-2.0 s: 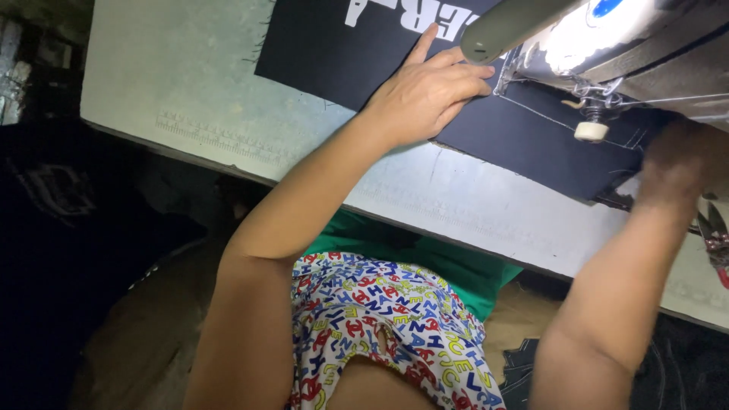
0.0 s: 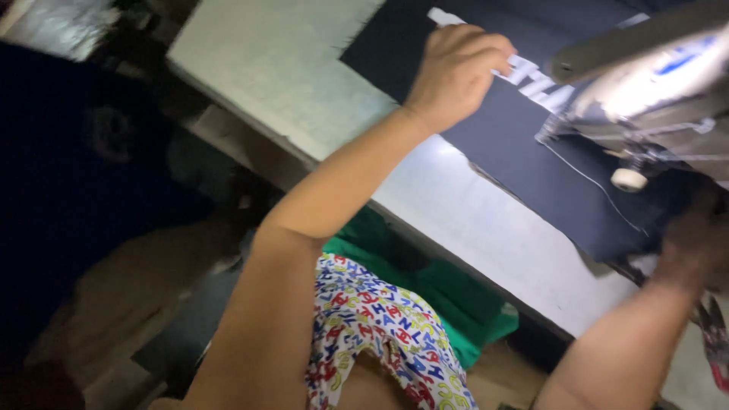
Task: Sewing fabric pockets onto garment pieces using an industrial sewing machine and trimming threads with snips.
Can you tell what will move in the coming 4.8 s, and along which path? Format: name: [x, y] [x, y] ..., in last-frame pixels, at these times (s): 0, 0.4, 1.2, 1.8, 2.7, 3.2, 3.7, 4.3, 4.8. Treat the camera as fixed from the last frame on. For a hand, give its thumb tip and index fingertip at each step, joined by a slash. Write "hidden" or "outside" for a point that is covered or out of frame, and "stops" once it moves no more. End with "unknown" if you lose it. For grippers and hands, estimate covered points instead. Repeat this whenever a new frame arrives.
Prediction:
dark garment panel with white lettering: [524, 131] [533, 136] [592, 207] [612, 228] [582, 198] [546, 149] [539, 151] [539, 152] [602, 227]
left hand: [484, 67]/[504, 74] [497, 93]/[521, 105] [530, 88]/[548, 58] [508, 215]/[540, 179] [540, 124]/[539, 70] [513, 97]/[503, 84] [512, 98]/[504, 86] [516, 98]/[508, 93] [540, 99]/[561, 70]
right hand: [713, 186]/[709, 189] [713, 189]/outside [542, 304]/[541, 281] [515, 257]/[513, 245] [669, 272]/[696, 252] [706, 202]/outside [705, 201]/outside [706, 202]/outside [637, 309]/[618, 289]

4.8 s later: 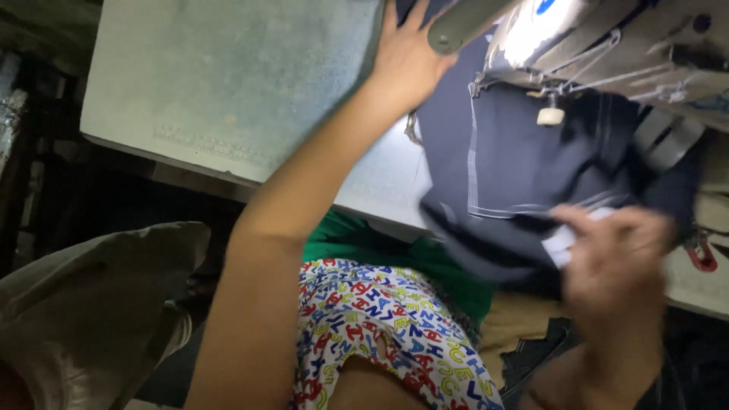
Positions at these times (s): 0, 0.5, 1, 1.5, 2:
dark garment panel with white lettering: [541, 159] [534, 170] [544, 168] [548, 155] [538, 145]
left hand: [455, 48]/[465, 12] [444, 158]/[466, 119] [445, 157]/[470, 117] [420, 146]/[456, 160] [414, 149]/[449, 148]
right hand: [583, 232]/[564, 217] [478, 218]/[474, 185] [499, 195]/[497, 164] [503, 166]/[500, 134] [512, 137]/[506, 107]

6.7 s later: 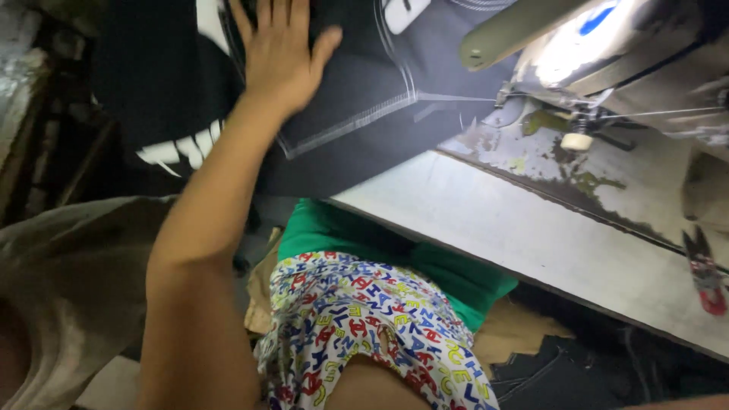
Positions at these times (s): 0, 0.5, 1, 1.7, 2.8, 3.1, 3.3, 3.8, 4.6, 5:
dark garment panel with white lettering: [308, 85] [284, 135] [290, 129] [287, 120] [287, 120] [287, 120] [287, 120] [299, 133] [323, 158] [341, 152]
red-handled thread snips: [704, 271] [660, 238] [622, 209] [511, 214] [428, 148] [485, 161] [534, 178] [446, 194] [508, 195] [476, 226]
left hand: [335, 30]/outside [398, 168]/[390, 146] [399, 150]/[396, 143] [395, 147]/[399, 130] [363, 129]/[371, 108] [382, 140]/[388, 132] [434, 202]/[443, 135] [349, 130]/[362, 127] [400, 296]/[407, 299] [431, 197]/[427, 189]

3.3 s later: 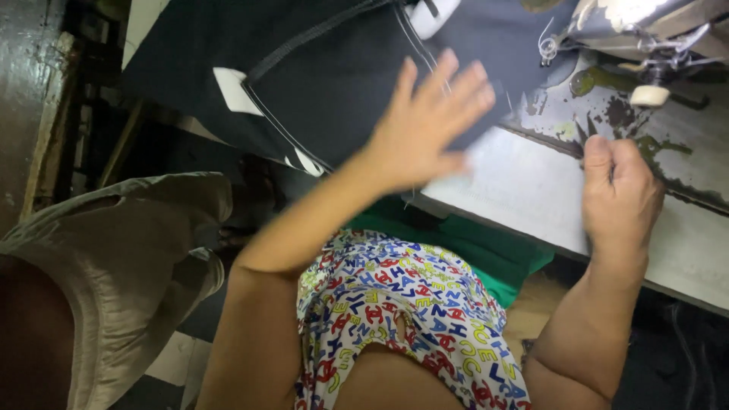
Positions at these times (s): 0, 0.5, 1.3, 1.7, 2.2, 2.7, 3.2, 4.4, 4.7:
dark garment panel with white lettering: [325, 74] [342, 93] [375, 115] [392, 109] [398, 107] [386, 104] [383, 106] [484, 82] [457, 96]
red-handled thread snips: [591, 139] [494, 158] [565, 157] [525, 193] [522, 197] [505, 188] [496, 163] [661, 186] [661, 186]
large dark metal scissors: hidden hidden hidden hidden hidden hidden hidden outside [697, 222]
left hand: [478, 169]/[489, 95] [387, 93]/[397, 92] [449, 266]/[452, 269] [475, 163]/[472, 154] [472, 156]/[472, 154] [473, 157]/[467, 153] [430, 37]/outside [442, 122]/[444, 99] [451, 129]/[453, 119]
right hand: [597, 142]/[598, 167] [481, 155]/[495, 165] [562, 163]/[560, 181] [511, 192]/[531, 209] [508, 196]/[530, 211] [496, 189]/[513, 203] [471, 173]/[488, 135] [714, 320]/[719, 322] unknown

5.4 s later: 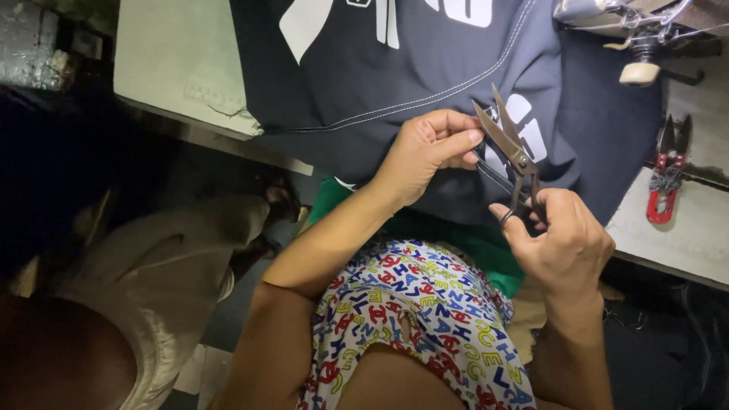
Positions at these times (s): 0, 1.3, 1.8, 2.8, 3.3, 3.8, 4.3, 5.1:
dark garment panel with white lettering: [444, 97] [450, 101] [452, 102] [359, 94] [349, 84] [398, 86] [467, 97] [474, 117]
large dark metal scissors: [516, 159] [524, 160] [542, 165] outside stops
left hand: [477, 136]/[480, 130] [479, 135]/[484, 128] [485, 141]/[492, 128] [375, 19]/[383, 6] [285, 6]/outside [321, 39]/[322, 1] [377, 28]/outside [362, 15]/outside
right hand: [498, 205]/[536, 215] [497, 206]/[535, 218] [513, 213]/[540, 221] [669, 202]/[692, 179] [559, 133]/[585, 103] [704, 86]/[692, 82] [719, 131]/outside [665, 172]/[662, 151]

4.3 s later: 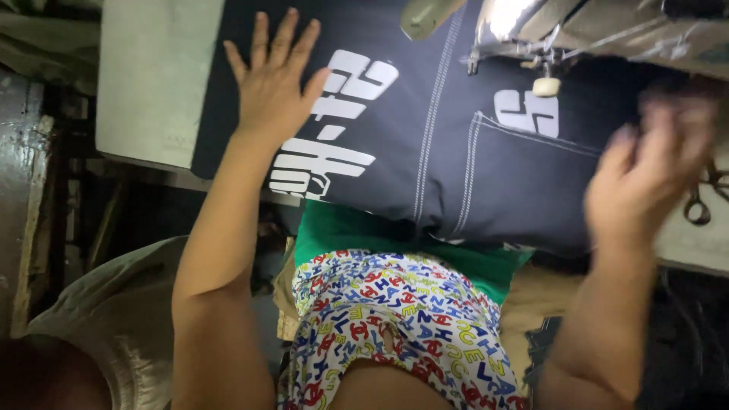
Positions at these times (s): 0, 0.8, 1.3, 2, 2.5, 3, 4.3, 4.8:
dark garment panel with white lettering: [421, 120] [432, 136] [427, 137] [435, 133] [442, 120] [443, 123] [415, 125] [415, 125]
left hand: [327, 71]/[315, 23] [315, 61]/[309, 22] [423, 205]/[416, 215] [446, 126]/[455, 91] [364, 75]/[376, 69] [353, 110]/[354, 69] [354, 128]/[343, 103] [310, 118]/[304, 91]
right hand: [627, 127]/[649, 102] [598, 167]/[591, 148] [634, 203]/[640, 196] [470, 169]/[470, 136] [478, 173]/[477, 160] [513, 186]/[519, 151] [591, 335]/[603, 325] [583, 301]/[587, 291]

